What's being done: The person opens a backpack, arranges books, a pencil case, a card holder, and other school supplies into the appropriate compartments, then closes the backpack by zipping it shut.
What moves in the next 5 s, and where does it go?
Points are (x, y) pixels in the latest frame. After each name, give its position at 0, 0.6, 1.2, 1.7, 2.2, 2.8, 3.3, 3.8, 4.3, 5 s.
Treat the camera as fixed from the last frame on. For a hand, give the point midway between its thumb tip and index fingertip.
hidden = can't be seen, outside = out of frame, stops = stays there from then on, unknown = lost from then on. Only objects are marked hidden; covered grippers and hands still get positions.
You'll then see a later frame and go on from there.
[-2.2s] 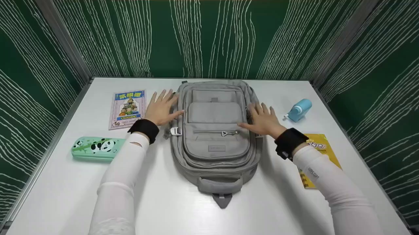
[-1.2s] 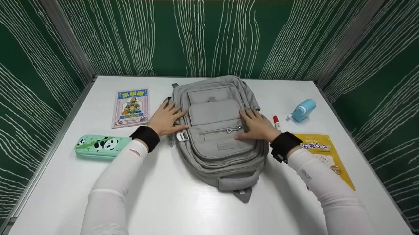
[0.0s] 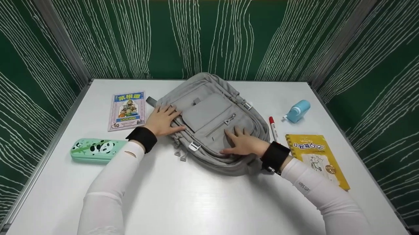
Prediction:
gray backpack: (213, 121) (207, 118) stops
left hand: (191, 118) (188, 127) (190, 129) stops
right hand: (232, 138) (236, 127) (235, 126) (215, 151) (215, 156) (221, 156) (230, 158) (248, 160) (261, 157) (275, 147)

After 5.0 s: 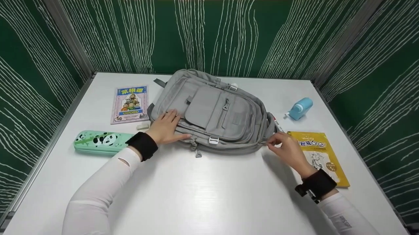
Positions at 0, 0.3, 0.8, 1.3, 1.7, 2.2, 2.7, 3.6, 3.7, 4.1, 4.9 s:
left hand: (193, 124) (201, 124) (235, 148) (233, 145) (231, 147) (225, 149) (211, 147) (214, 151) (220, 152) (229, 153) (199, 150)

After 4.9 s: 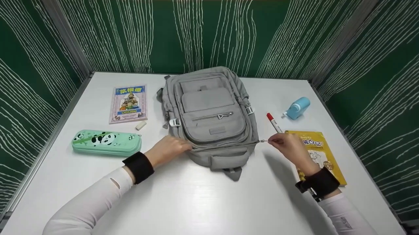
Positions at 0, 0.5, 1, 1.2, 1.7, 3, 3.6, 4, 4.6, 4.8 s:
left hand: (198, 149) (187, 142) (217, 151) (228, 153) (225, 152) (190, 153) (191, 154) (193, 152) (190, 135) (191, 136)
right hand: (277, 141) (272, 143) (271, 142) (269, 142) (267, 140) (269, 132) (269, 125) (269, 125) (227, 141) (228, 143)

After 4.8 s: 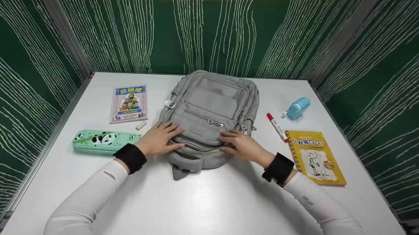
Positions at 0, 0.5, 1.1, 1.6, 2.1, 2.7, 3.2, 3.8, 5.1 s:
left hand: (191, 136) (207, 140) (214, 140) (210, 136) (212, 141) (206, 130) (159, 105) (133, 113) (137, 117)
right hand: (228, 143) (241, 136) (245, 129) (234, 139) (230, 140) (234, 138) (235, 133) (236, 123) (237, 121)

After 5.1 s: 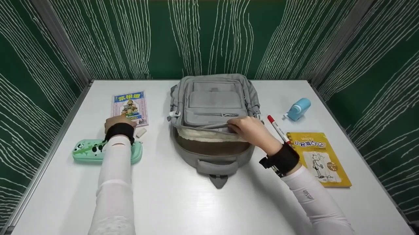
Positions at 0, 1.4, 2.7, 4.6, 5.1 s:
pink illustrated book: (129, 108) (140, 105) (157, 150) hidden hidden
left hand: (137, 124) (135, 101) (140, 150) unknown

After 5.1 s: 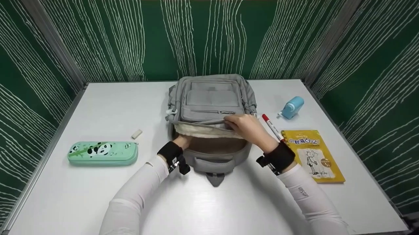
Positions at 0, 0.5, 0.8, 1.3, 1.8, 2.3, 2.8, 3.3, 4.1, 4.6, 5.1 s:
right hand: (234, 122) (233, 122) (233, 123) (233, 125) (233, 125) (234, 124) (263, 121) (313, 147) (324, 160) (324, 160) (334, 153)

